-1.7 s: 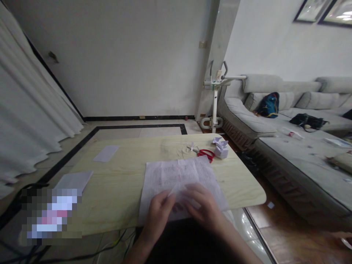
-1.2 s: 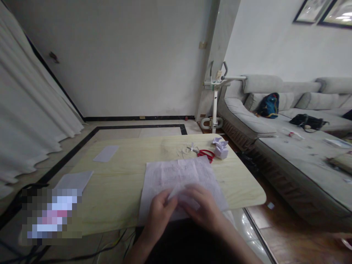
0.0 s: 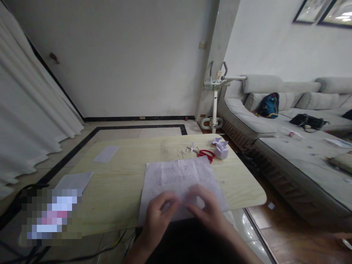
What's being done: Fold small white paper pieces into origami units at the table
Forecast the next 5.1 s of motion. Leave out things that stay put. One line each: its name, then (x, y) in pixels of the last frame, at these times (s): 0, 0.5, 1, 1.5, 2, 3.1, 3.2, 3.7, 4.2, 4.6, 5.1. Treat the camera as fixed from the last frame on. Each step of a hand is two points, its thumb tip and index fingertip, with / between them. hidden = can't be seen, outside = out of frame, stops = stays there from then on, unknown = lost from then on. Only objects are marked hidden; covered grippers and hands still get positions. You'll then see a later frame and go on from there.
left hand: (178, 199)/(178, 203) (176, 196)/(175, 191) (180, 197)/(177, 191) (177, 195)/(176, 200) (183, 196)/(179, 199) (179, 194)/(179, 202) (178, 193)/(178, 203) (180, 194)/(179, 204) (180, 194)/(179, 202) (180, 195)/(180, 206) (178, 194)/(178, 203)
right hand: (186, 203)/(187, 200) (187, 197)/(188, 193) (188, 191)/(192, 194) (186, 192)/(192, 196) (185, 192)/(190, 196) (186, 192)/(189, 197) (186, 192)/(189, 196) (185, 192)/(189, 198) (182, 196)/(184, 198) (184, 196)/(185, 199) (185, 191)/(190, 206)

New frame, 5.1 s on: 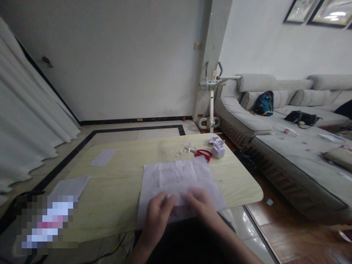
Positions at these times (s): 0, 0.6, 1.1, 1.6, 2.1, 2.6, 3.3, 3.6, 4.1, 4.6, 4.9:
small white folded paper: (178, 198) (177, 197) (176, 200) (176, 200) (175, 199) (178, 199) (185, 200) (180, 196) (178, 197) (180, 193) (180, 196)
left hand: (176, 195)/(176, 204) (173, 192)/(175, 204) (182, 199)/(181, 211) (179, 198)/(177, 200) (180, 198)/(179, 202) (175, 192)/(175, 206) (182, 209)/(187, 191) (178, 194)/(179, 194) (172, 191)/(172, 188) (179, 200)/(174, 187) (175, 195)/(174, 197)
right hand: (183, 192)/(189, 206) (183, 190)/(187, 206) (182, 194)/(185, 201) (185, 193)/(187, 200) (182, 193)/(187, 199) (183, 194)/(190, 205) (185, 191)/(191, 204) (182, 205)/(180, 199) (182, 206)/(177, 194) (182, 200)/(182, 196) (182, 198)/(182, 199)

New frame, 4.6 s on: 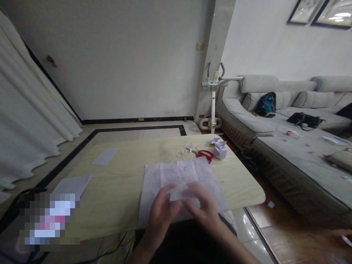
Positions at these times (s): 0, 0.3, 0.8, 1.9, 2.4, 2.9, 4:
left hand: (180, 200)/(176, 187) (176, 196)/(176, 198) (176, 196)/(176, 200) (172, 191)/(175, 190) unknown
right hand: (183, 200)/(183, 196) (183, 198)/(184, 200) (183, 194)/(187, 190) (186, 190)/(189, 200) (188, 188)/(191, 199) (190, 187)/(194, 197) (189, 187)/(192, 196)

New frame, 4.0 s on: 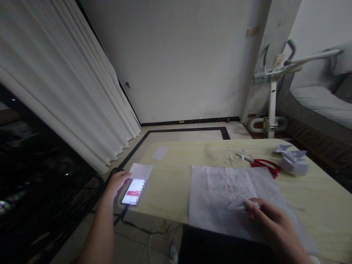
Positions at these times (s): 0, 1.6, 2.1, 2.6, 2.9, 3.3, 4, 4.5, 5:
left hand: (132, 172)/(131, 175) (151, 173)/(146, 171) (156, 164)/(152, 160) (236, 207)/(233, 205) (234, 203)/(234, 215) (232, 202)/(231, 215) (230, 201)/(230, 221) stops
right hand: (245, 201)/(249, 213) (245, 202)/(251, 215) (245, 201)/(248, 213) (246, 201)/(250, 218) (244, 201)/(247, 217) (239, 204)/(241, 214) (240, 203)/(244, 217) (241, 204)/(247, 219) (241, 203)/(248, 218)

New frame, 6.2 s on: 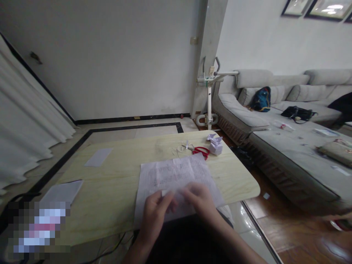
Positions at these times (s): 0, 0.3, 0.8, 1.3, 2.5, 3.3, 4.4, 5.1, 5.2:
left hand: (173, 190)/(175, 205) (174, 189)/(172, 206) (173, 189)/(173, 208) (173, 193)/(172, 210) (170, 193)/(170, 208) (173, 193)/(174, 201) (175, 197)/(175, 190) stops
right hand: (180, 188)/(185, 198) (177, 189)/(179, 193) (177, 191)/(180, 196) (178, 190)/(182, 199) (180, 189)/(183, 202) (175, 197)/(182, 202) (178, 201)/(181, 194) (180, 200)/(177, 195) (182, 198)/(178, 195)

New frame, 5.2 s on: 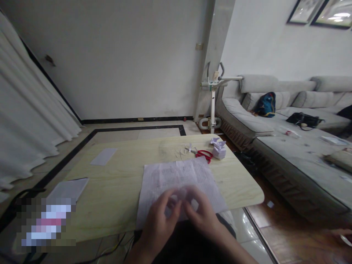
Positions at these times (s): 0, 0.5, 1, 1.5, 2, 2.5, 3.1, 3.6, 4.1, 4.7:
left hand: (178, 202)/(178, 191) (180, 205)/(181, 193) (179, 207)/(179, 196) (173, 202)/(178, 193) (172, 202)/(180, 196) (173, 199)/(178, 196) (179, 206)/(181, 190) (174, 196)/(176, 195) (173, 205)/(174, 206) (173, 202)/(177, 204)
right hand: (184, 201)/(181, 198) (184, 198)/(183, 200) (188, 200)/(188, 200) (185, 203)/(184, 204) (187, 206)/(179, 201) (186, 208)/(178, 205) (185, 191)/(182, 196) (183, 203)/(178, 197) (182, 199)/(182, 197) (181, 198)/(182, 199)

